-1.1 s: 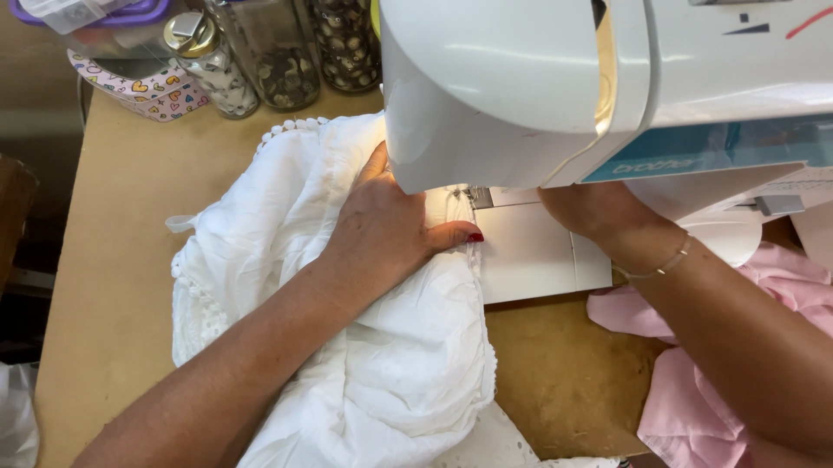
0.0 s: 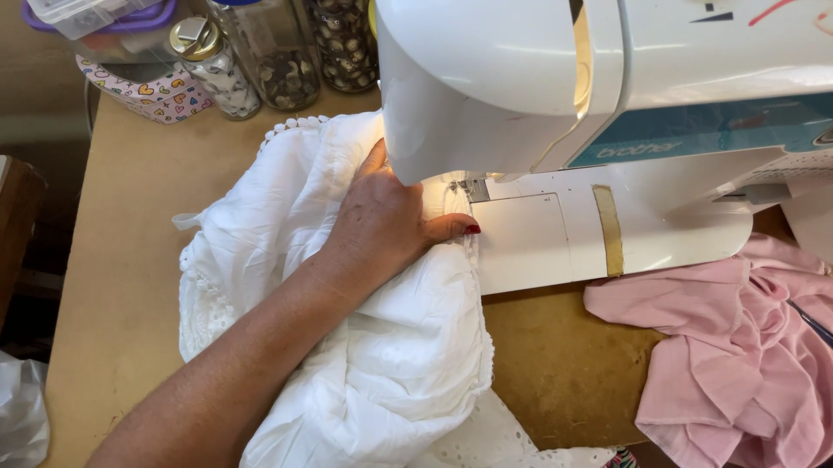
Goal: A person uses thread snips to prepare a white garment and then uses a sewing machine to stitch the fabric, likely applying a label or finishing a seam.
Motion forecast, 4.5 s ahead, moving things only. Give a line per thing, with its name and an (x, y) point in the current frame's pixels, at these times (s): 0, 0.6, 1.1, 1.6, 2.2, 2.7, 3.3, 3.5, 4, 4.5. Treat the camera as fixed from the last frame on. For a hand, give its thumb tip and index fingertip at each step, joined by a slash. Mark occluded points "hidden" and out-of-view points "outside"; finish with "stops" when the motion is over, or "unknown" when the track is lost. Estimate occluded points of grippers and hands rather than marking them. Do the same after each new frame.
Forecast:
white garment with lace trim: (341, 296) (341, 297) (346, 311) (356, 342) (358, 347) (348, 346) (345, 332) stops
left hand: (477, 228)/(434, 152) (476, 230)/(431, 169) (418, 255)/(407, 195) (487, 397)/(483, 373) (514, 436)/(522, 402) outside/(506, 439) (547, 467)/(501, 334) (495, 380)/(458, 256) (491, 386)/(452, 262) (494, 403)/(461, 258)

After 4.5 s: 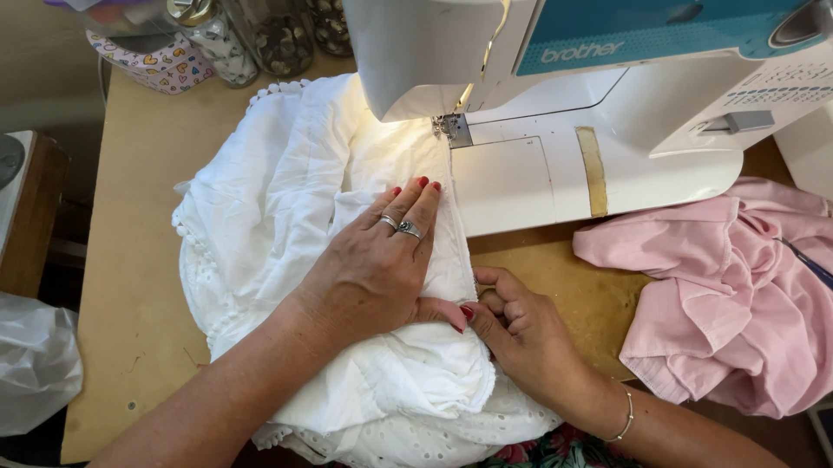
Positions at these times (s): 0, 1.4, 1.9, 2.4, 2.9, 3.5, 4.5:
left hand: (470, 330)/(437, 194) (465, 321)/(454, 199) (462, 298)/(455, 201) (450, 300)/(453, 200) (447, 296)/(449, 202) (440, 337)/(447, 204) (440, 334)/(449, 193)
right hand: (465, 307)/(462, 281) (461, 316)/(464, 285) (461, 321)/(484, 258) (474, 319)/(455, 306) (472, 320)/(451, 308) (476, 340)/(450, 324) (471, 314)/(451, 298)

